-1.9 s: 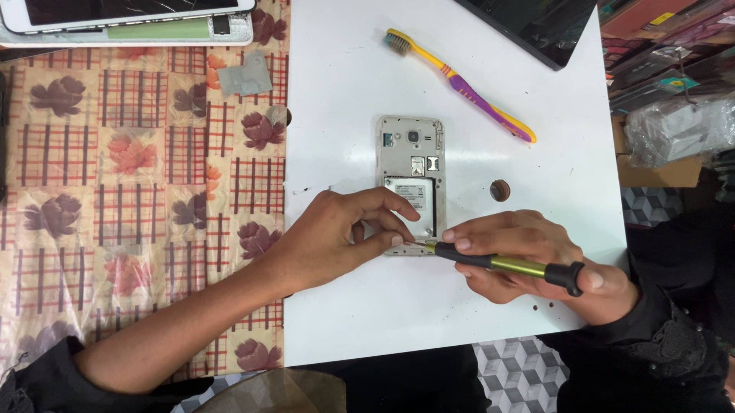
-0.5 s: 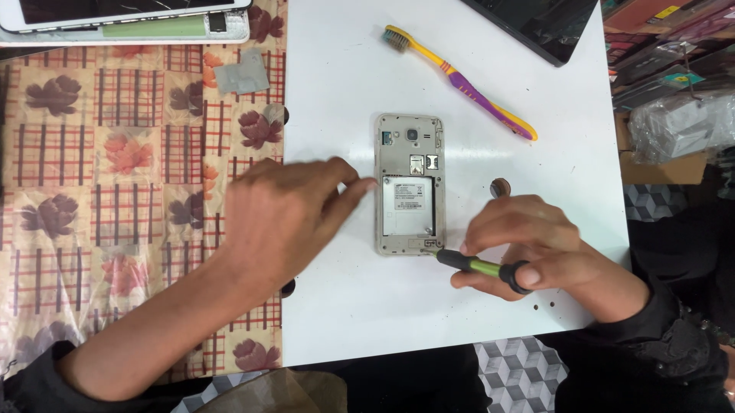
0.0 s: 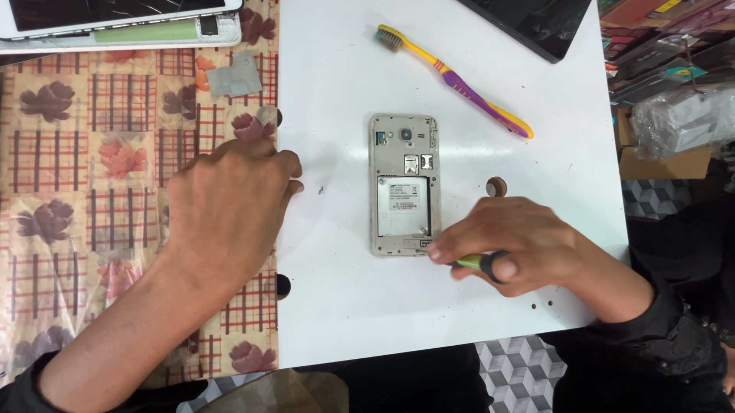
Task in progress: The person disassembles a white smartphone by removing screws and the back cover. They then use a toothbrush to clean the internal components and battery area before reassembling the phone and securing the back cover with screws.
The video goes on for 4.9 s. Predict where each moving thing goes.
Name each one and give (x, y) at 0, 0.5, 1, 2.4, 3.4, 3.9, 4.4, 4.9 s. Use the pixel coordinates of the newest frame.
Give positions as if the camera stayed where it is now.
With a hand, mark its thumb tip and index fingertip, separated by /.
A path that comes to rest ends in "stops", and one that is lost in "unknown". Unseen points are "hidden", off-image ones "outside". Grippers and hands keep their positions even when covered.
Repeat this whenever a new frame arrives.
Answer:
green and black screwdriver: (473, 262) (463, 260) (472, 258) (466, 261) (471, 268) (458, 259) (461, 263) (451, 264)
left hand: (292, 190)/(279, 183) (253, 196)/(271, 193) (272, 190)/(276, 194) (366, 248)/(397, 238) (363, 251)/(386, 244) (361, 250)/(384, 243) (359, 254)/(383, 245) (356, 258)/(379, 249)
right hand: (441, 266)/(455, 258) (446, 291)/(493, 260) (465, 264)/(495, 263) (439, 267)/(468, 255) (438, 275)/(493, 265) (449, 268)/(483, 259) (438, 282)/(479, 266) (452, 261)/(469, 268)

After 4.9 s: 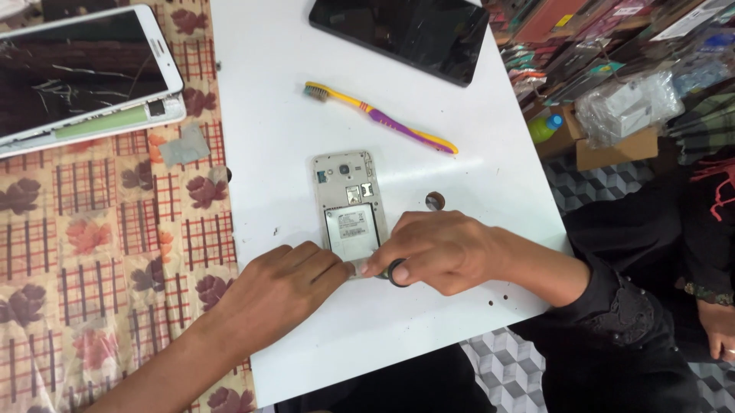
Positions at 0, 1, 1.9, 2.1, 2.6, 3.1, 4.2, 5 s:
green and black screwdriver: (388, 272) (431, 269) (418, 281) (416, 281) (411, 216) (391, 188) (393, 187) (390, 194)
left hand: (317, 286)/(337, 273) (342, 280)/(344, 247) (344, 286)/(348, 253) (344, 287)/(349, 256) (329, 263)/(331, 239) (325, 260)/(326, 239) (323, 259)/(325, 237) (317, 254)/(317, 233)
right hand: (394, 270)/(397, 271) (398, 283)/(479, 248) (391, 297)/(456, 271) (392, 295)/(451, 264) (393, 225)/(438, 186) (383, 201)/(406, 163) (386, 199)/(412, 160) (388, 202)/(400, 166)

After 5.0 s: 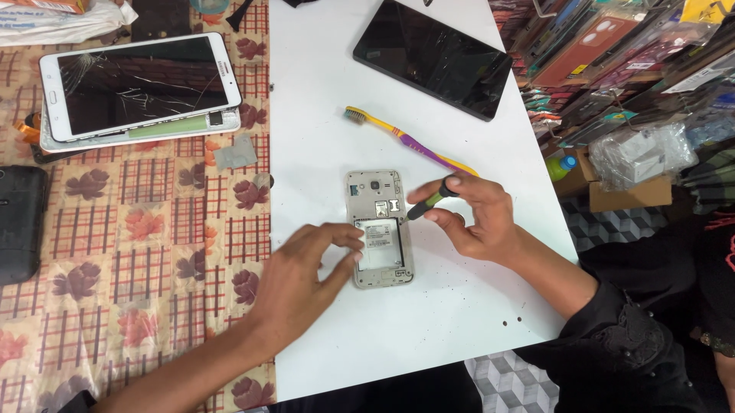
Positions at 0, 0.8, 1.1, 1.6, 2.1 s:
left hand: (354, 257)/(354, 238) (304, 244)/(294, 239) (299, 245)/(289, 246) (269, 253)/(287, 236) (296, 235)/(290, 235)
right hand: (423, 213)/(440, 177) (428, 223)/(445, 201) (413, 219)/(446, 175) (419, 218)/(441, 181) (413, 219)/(436, 181)

